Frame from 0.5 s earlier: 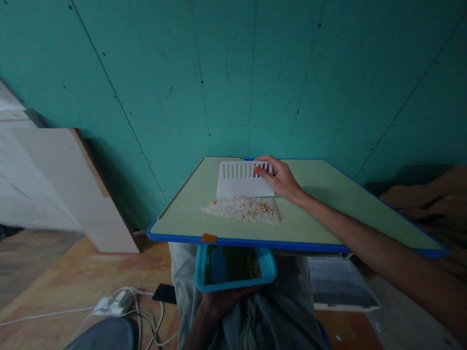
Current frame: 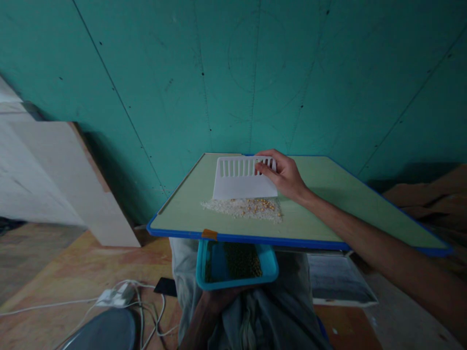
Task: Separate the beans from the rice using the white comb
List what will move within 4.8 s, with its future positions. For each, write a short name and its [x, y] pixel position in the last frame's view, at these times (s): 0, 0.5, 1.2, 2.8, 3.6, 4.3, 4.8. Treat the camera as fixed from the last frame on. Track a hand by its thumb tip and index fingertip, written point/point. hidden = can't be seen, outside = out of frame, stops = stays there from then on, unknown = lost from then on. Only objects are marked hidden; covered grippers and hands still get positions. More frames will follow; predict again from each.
white slotted comb: [245, 178] [246, 180] [243, 183] [233, 191] [229, 203] [227, 206] [226, 208]
right hand: [255, 165]/[255, 158] [253, 168]/[253, 162] [253, 172]/[251, 163] [244, 183]/[244, 174] [239, 194]/[237, 185] [237, 197]/[237, 186] [236, 198]/[235, 187]

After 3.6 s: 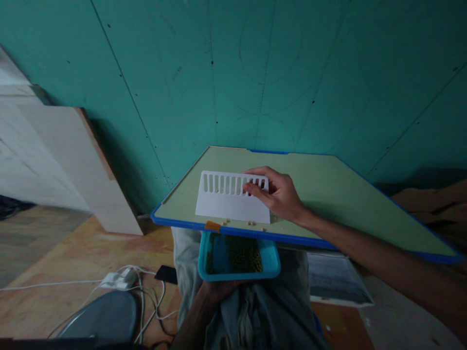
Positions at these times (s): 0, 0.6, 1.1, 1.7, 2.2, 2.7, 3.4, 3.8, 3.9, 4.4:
white slotted comb: [233, 196] [232, 199] [231, 201] [233, 194] [244, 189] [245, 188] [274, 205] [254, 207] [248, 204] [281, 172]
left hand: [221, 253]/[236, 244] [221, 250]/[237, 244] [217, 245]/[238, 241] [224, 250]/[241, 247] [232, 258]/[239, 248] [222, 250]/[237, 245] [219, 248]/[235, 246] [218, 245]/[235, 243] [219, 248]/[235, 244] [220, 250]/[234, 247]
right hand: [244, 187]/[243, 178] [243, 190]/[242, 179] [242, 191]/[241, 181] [247, 184]/[246, 174] [254, 178]/[255, 171] [257, 177]/[260, 170] [290, 195]/[292, 185] [271, 197]/[272, 187] [263, 193]/[263, 184] [295, 163]/[298, 154]

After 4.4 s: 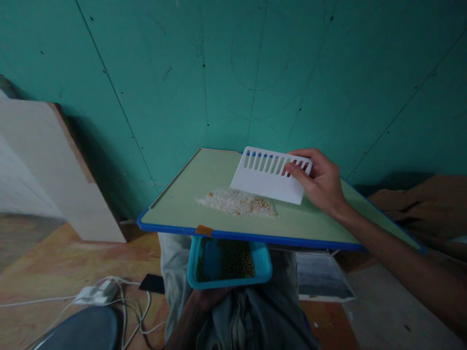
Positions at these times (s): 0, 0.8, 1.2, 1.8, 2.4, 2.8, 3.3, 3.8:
white slotted comb: [271, 175] [300, 192] [301, 192] [299, 203] [295, 207] [293, 210] stops
right hand: [285, 167]/[288, 158] [311, 177]/[310, 170] [315, 177]/[315, 168] [314, 191]/[315, 183] [311, 195]/[311, 186] [310, 197]/[310, 189] [310, 199]/[309, 191] [309, 201]/[308, 191]

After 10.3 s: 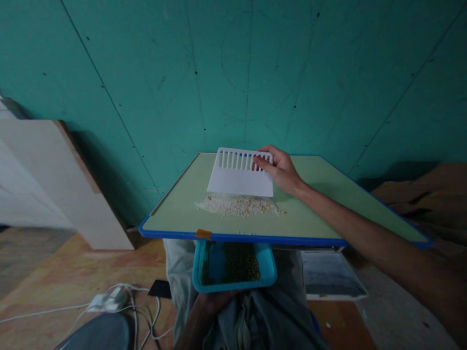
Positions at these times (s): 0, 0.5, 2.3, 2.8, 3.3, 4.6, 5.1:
white slotted comb: [242, 172] [243, 180] [234, 198] [234, 201] [238, 194] [234, 201] [232, 205]
right hand: [252, 158]/[255, 156] [253, 166]/[255, 164] [244, 184]/[245, 179] [245, 188]/[248, 182] [248, 180]/[251, 175] [243, 187]/[245, 182] [241, 191]/[243, 185]

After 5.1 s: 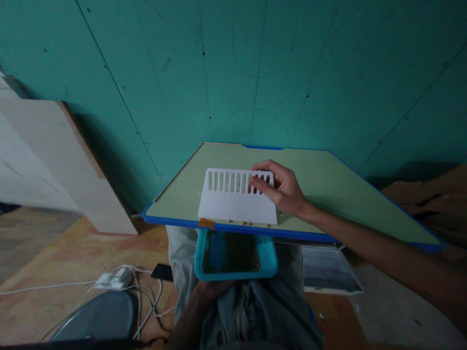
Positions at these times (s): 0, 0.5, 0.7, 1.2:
left hand: [225, 254]/[238, 249] [218, 251]/[236, 250] [219, 252]/[235, 251] [214, 249]/[237, 246]

